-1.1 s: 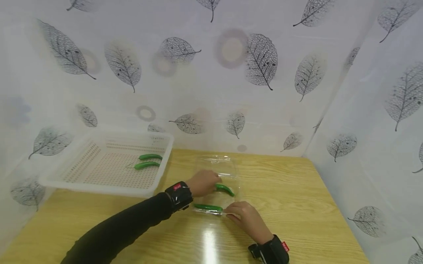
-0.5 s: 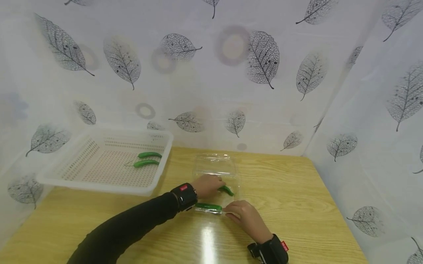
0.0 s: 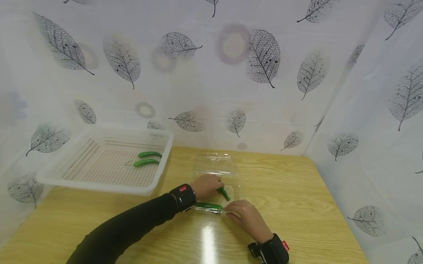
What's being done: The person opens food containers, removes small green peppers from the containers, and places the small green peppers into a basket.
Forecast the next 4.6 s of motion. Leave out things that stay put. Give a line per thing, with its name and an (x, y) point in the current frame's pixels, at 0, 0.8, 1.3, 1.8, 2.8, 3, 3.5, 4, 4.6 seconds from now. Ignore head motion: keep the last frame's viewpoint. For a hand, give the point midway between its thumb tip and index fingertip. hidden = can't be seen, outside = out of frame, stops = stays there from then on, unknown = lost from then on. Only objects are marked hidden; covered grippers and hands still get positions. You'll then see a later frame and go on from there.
small green pepper: (221, 191) (219, 198) (221, 196) (222, 190) (200, 151) (185, 142) (161, 137) (152, 146) (149, 160)
left hand: (219, 191) (219, 201) (220, 198) (219, 191) (198, 155) (184, 146) (159, 139) (149, 148) (144, 161)

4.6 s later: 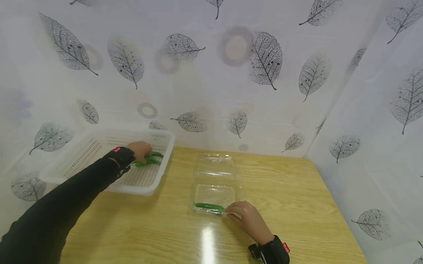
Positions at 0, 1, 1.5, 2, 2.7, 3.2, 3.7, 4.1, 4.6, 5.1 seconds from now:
small green pepper: (151, 160) hidden hidden (122, 170) stops

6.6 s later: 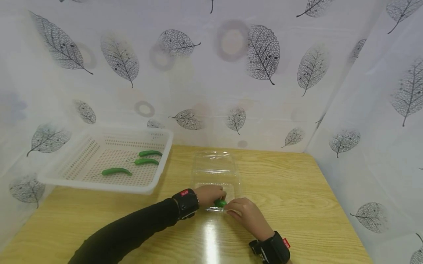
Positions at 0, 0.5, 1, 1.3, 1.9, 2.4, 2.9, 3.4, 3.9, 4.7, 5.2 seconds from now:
small green pepper: (217, 202) (217, 202) (215, 195) (216, 190) (210, 176) (187, 152) (164, 140) (137, 137) (123, 142) (122, 153) (122, 159)
left hand: (221, 204) (220, 205) (216, 199) (216, 194) (210, 180) (188, 157) (166, 144) (140, 140) (124, 144) (121, 155) (121, 158)

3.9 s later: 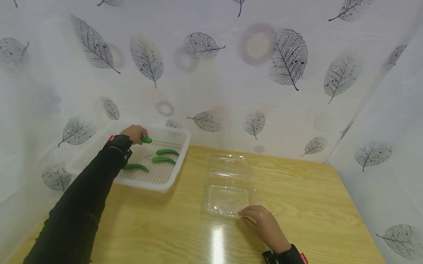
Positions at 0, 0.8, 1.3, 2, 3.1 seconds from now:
small green pepper: (143, 139) (141, 150) (140, 156) stops
left hand: (144, 142) (140, 152) (139, 155) stops

